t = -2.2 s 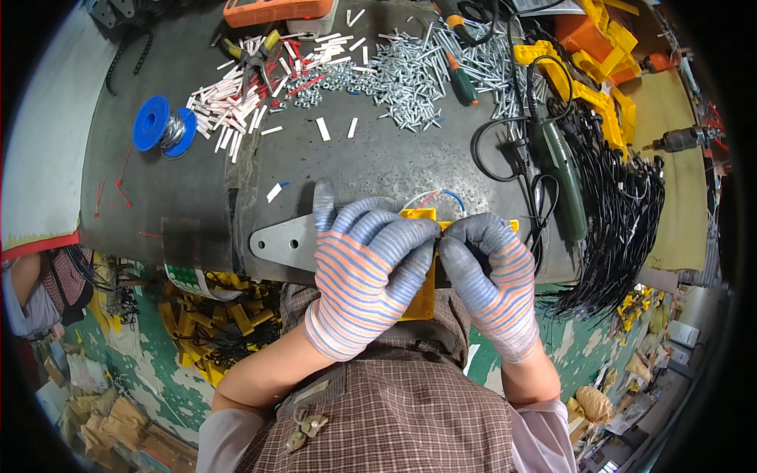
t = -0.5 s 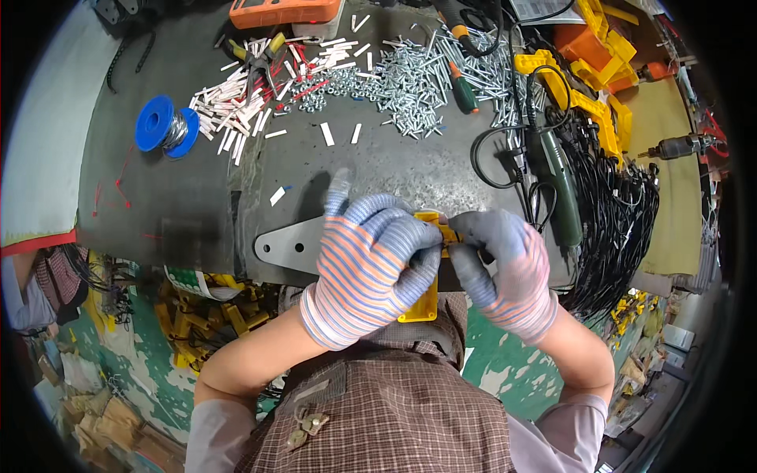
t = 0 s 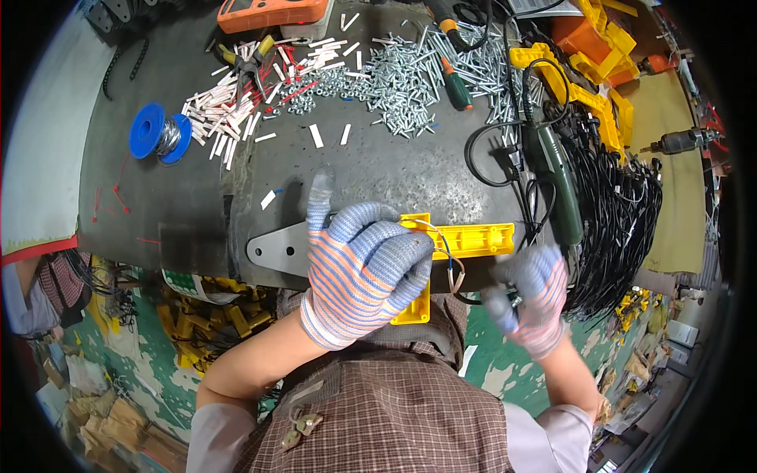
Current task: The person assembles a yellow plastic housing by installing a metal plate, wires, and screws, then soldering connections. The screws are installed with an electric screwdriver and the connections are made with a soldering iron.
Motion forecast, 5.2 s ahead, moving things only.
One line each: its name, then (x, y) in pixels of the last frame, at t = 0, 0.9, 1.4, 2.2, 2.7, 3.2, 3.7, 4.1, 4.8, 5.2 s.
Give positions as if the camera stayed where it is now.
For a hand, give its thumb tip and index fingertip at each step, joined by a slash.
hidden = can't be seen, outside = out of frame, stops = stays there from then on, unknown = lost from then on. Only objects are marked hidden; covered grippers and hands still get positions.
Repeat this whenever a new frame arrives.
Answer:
black and orange soldering iron: (445, 19) (445, 19) (445, 19) (445, 19) (445, 19) (484, 3) (593, 240) (586, 232) (590, 240) (616, 284)
short length of solder wire: hidden hidden hidden hidden (390, 161) (362, 220) (407, 238) (406, 230) (413, 216) (416, 266)
left hand: (423, 265)/(421, 250) (401, 267)/(393, 236) (311, 89)/(307, 73) (302, 86)/(298, 70) (331, 180)/(344, 146) (353, 245)/(345, 220) (401, 259)/(401, 239) (396, 256)/(393, 233) (399, 244)/(402, 223) (397, 290)/(398, 271)
right hand: (473, 296)/(493, 277) (514, 266)/(536, 232) (541, 248)/(550, 222) (351, 98)/(356, 74) (488, 133)/(475, 114) (474, 14)/outside (612, 264)/(631, 227) (606, 251)/(626, 217) (616, 264)/(633, 222) (657, 303)/(659, 269)

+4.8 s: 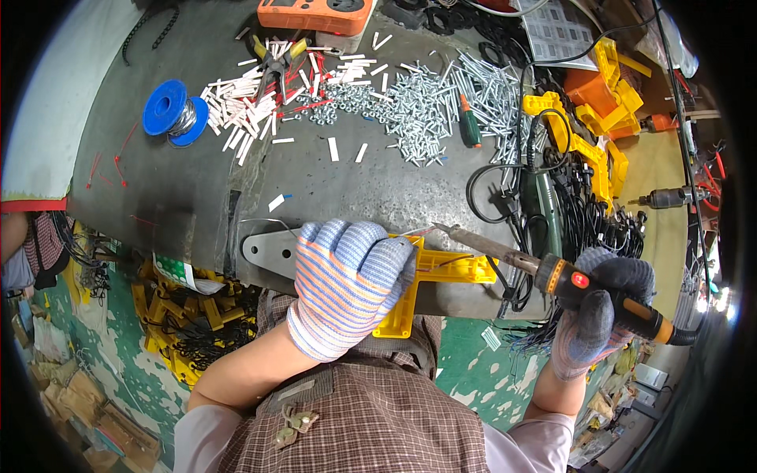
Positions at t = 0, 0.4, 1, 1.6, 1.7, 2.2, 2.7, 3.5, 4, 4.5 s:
black power cord with plug: (518, 278) (518, 278) (518, 278) (518, 278) (518, 278) (518, 278) (518, 278) (543, 246) (542, 247) (539, 260)
black and orange soldering iron: (570, 281) (588, 320) (563, 324) (567, 327) (567, 329) (621, 249) (499, 39) (491, 55) stops
short length of solder wire: (408, 239) (406, 286) (406, 280) (414, 273) (415, 273) (371, 220) (321, 160) stops
left hand: (395, 264)/(403, 246) (389, 306)/(395, 290) (390, 308)/(397, 287) (394, 300)/(407, 289) (395, 301)/(406, 291) (380, 136)/(378, 99) (367, 266)/(366, 231) (480, 242)/(473, 225) (445, 274)/(437, 259) (432, 267)/(441, 251)
right hand: (590, 303)/(610, 269) (624, 338)/(629, 310) (580, 355)/(610, 308) (588, 357)/(615, 314) (585, 357)/(614, 315) (650, 273)/(648, 246) (478, 52)/(486, 25) (498, 274)/(510, 265) (507, 282)/(516, 268) (484, 285)/(479, 276)

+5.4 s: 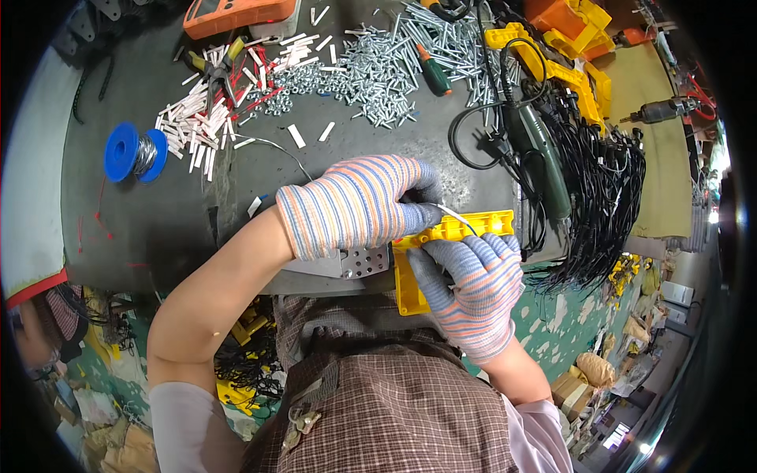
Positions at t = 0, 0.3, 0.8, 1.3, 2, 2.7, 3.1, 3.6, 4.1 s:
grey metal plate with perforated bracket: (331, 263) (331, 263) (331, 263) (331, 263) (331, 263) (331, 263) (331, 263) (331, 263) (270, 255)
black power cord with plug: (531, 219) (529, 217) (531, 215) (533, 212) (502, 174) stops
green and orange screwdriver: (432, 69) (432, 69) (432, 69) (432, 69) (516, 131) (495, 244) (457, 234) (438, 172) (420, 122)
left hand: (428, 219)/(421, 203) (423, 224)/(420, 204) (424, 219)/(419, 197) (417, 218)/(408, 196) (407, 212)/(398, 191) (418, 216)/(412, 193) (594, 326)/(625, 278) (499, 292)/(517, 214) (394, 276)/(382, 205)
right hand: (420, 261)/(432, 248) (436, 248)/(447, 239) (443, 243)/(450, 234) (432, 266)/(438, 241) (521, 141)/(522, 128) (514, 263)/(508, 246) (485, 264)/(487, 254) (513, 243)/(513, 229) (525, 192)/(517, 167)

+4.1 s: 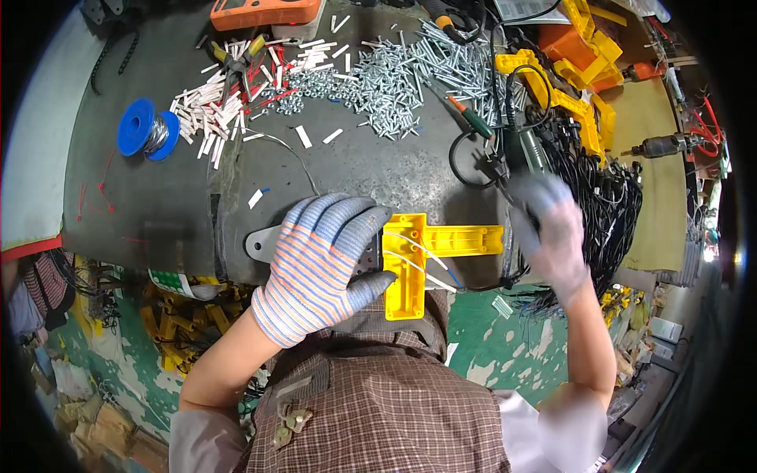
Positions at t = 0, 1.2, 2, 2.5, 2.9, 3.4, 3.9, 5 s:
open yellow T-shaped housing half: (414, 245) (380, 235) (376, 235) (370, 228) (377, 236) stops
grey metal plate with perforated bracket: (270, 245) (300, 240) (289, 223) (280, 225) (273, 222) stops
black power cord with plug: (515, 242) (517, 199) (521, 217) (517, 230) (520, 247) stops
yellow T-shaped housing cover: (526, 67) (526, 67) (526, 67) (526, 67) (526, 67) (507, 62) (531, 54) (506, 191)
left hand: (385, 281)/(383, 211) (343, 270)/(346, 191) (366, 286)/(381, 272) (361, 290)/(369, 270) (363, 253)/(402, 225) (353, 268)/(401, 228) (344, 254)/(388, 213) (344, 250)/(390, 211)
right hand: (521, 215)/(516, 191) (489, 243)/(480, 226) (433, 270)/(437, 244) (401, 237)/(415, 221) (473, 185)/(471, 169) (521, 68)/(535, 66) (541, 76)/(564, 61) (520, 221)/(544, 173)

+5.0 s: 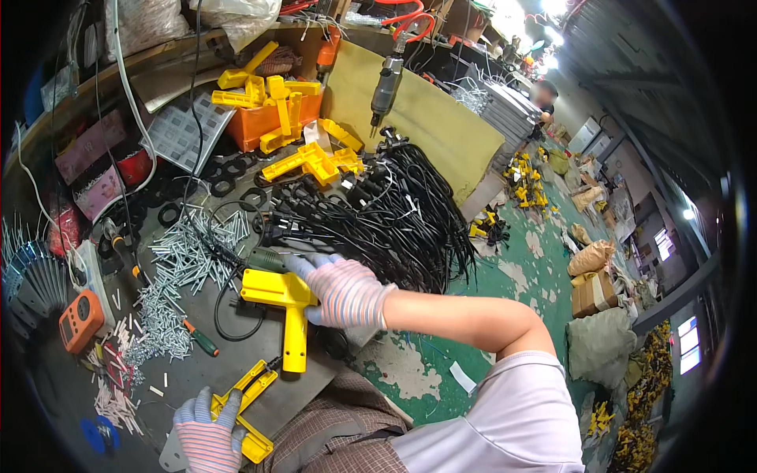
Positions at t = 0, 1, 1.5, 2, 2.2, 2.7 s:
grey metal plate with perforated bracket: (175, 452) (175, 452) (175, 452) (175, 452) (180, 449) (177, 435)
yellow T-shaped housing cover: (290, 298) (286, 292) (306, 333) (245, 412) (242, 415) (226, 392)
left hand: (236, 432)/(230, 393) (247, 430)/(242, 391) (246, 424)/(243, 390) (248, 425)/(241, 401) (276, 472)/(272, 464) (257, 432)/(241, 402)
right hand: (309, 313)/(295, 259) (324, 327)/(333, 263) (269, 334)/(274, 335) (262, 413)/(239, 383) (264, 410)/(237, 385) (245, 380)/(223, 361)

